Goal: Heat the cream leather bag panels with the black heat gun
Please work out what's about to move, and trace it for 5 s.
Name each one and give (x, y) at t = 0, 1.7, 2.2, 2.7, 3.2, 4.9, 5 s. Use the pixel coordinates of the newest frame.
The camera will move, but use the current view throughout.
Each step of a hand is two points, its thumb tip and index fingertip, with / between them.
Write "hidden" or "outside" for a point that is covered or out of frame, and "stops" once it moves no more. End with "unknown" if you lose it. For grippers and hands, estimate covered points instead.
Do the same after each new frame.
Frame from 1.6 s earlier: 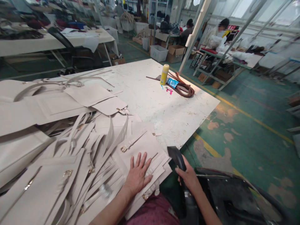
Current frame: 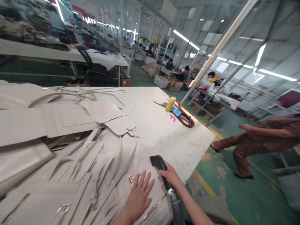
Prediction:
black heat gun with hose: (162, 169) (159, 184) outside (144, 189) (133, 192) (159, 217) (170, 220)
left hand: (149, 201)/(155, 182) (165, 215)/(165, 195) (128, 180)/(129, 178) (130, 171)/(127, 179) (125, 160)/(128, 176) (137, 171)/(131, 177) (136, 166)/(131, 172)
right hand: (161, 176)/(159, 164) (156, 198)/(163, 175) outside/(172, 224) (142, 209)/(147, 182) (134, 212)/(139, 182) outside/(163, 209) outside/(173, 213)

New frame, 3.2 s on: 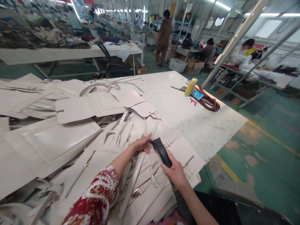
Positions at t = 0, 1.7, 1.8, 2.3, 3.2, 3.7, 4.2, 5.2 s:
black heat gun with hose: (162, 153) (185, 172) (194, 176) (193, 190) (200, 173) (206, 175) (230, 190) (196, 175)
cream leather bag panel: (177, 155) (177, 155) (177, 155) (177, 155) (177, 143) (180, 141) (182, 133) (179, 147)
left hand: (152, 132)/(155, 145) (162, 142)/(158, 146) (161, 138)/(157, 142) (161, 140)/(159, 141) (155, 137)/(154, 144) (163, 137)/(160, 140) (183, 155)/(182, 155) (174, 164)/(175, 151)
right hand: (165, 165)/(166, 147) (189, 189)/(188, 168) (198, 192)/(197, 172) (197, 203)/(195, 182) (202, 181)/(203, 169) (207, 183)/(209, 170) (231, 203)/(235, 192) (201, 192)/(198, 171)

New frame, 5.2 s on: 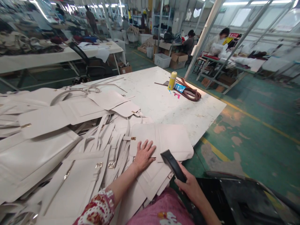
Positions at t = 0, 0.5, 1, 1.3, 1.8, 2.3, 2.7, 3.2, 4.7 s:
black heat gun with hose: (174, 166) (174, 163) (186, 161) (198, 152) (191, 154) (180, 131) (177, 120) (174, 126) (147, 130)
cream leather bag panel: (162, 142) (161, 140) (144, 150) (147, 148) (147, 148) (147, 148) (147, 148) (147, 148) (149, 155)
left hand: (156, 160)/(156, 147) (156, 153)/(161, 148) (156, 176)/(158, 169) (176, 168)/(181, 155) (176, 167)/(180, 152) (173, 159)/(176, 145) (172, 158)/(175, 144) (172, 157)/(173, 144) (139, 133)/(140, 133)
right hand: (177, 181)/(176, 162) (177, 176)/(176, 158) (187, 171)/(189, 158) (197, 160)/(202, 151) (192, 160)/(195, 152) (181, 133)/(179, 126) (176, 120)/(176, 116) (174, 129)/(173, 123) (149, 137)/(149, 126)

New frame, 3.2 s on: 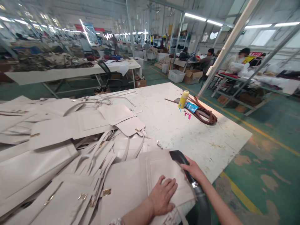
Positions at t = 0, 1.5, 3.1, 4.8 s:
black heat gun with hose: (181, 159) (147, 164) (185, 158) hidden
cream leather bag panel: (144, 184) (145, 192) (156, 186) (156, 197)
left hand: (175, 210)/(178, 186) (138, 162)/(140, 161) (146, 178)/(145, 177) unknown
right hand: (181, 165)/(180, 155) (147, 176)/(149, 157) (184, 162)/(189, 155) unknown

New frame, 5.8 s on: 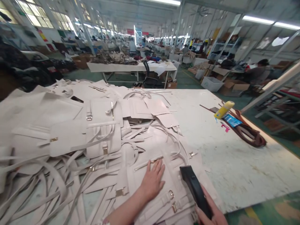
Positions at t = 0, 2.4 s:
black heat gun with hose: (195, 189) (128, 166)
right hand: (194, 202)/(196, 184) (127, 175)/(133, 160)

